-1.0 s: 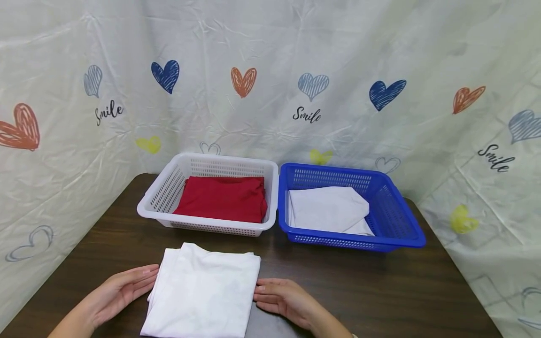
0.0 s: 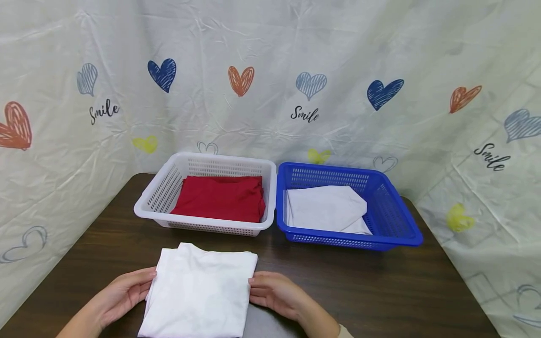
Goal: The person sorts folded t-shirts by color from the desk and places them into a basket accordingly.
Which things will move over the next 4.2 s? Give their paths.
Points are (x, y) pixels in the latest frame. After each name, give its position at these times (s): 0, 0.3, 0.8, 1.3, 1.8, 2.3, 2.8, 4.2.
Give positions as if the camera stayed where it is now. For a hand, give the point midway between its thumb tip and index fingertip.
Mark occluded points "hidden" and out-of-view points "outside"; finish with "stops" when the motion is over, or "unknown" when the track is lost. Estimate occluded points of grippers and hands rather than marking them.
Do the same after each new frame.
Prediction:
folded white t-shirt: (200, 292) (200, 292) (200, 292) (200, 293) (199, 294) (199, 294) (201, 291) (221, 274)
left hand: (162, 271) (168, 272) (173, 275) unknown
right hand: (253, 279) (245, 283) (243, 284) (243, 285) (242, 285) (243, 285) (246, 281) (273, 267)

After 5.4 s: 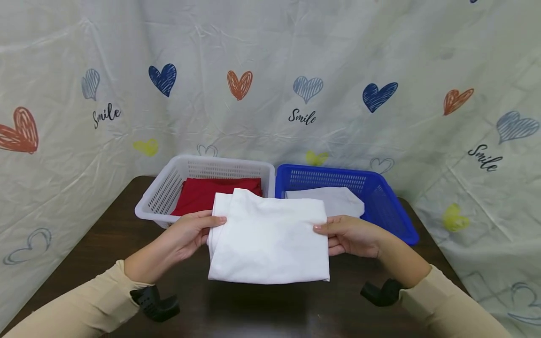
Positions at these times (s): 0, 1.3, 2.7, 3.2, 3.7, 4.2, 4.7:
folded white t-shirt: (269, 238) (324, 197) (343, 186) (344, 186) (341, 188) (340, 196) (337, 205)
left hand: (232, 213) (290, 176) (313, 171) (315, 171) (314, 174) (314, 183) (315, 191)

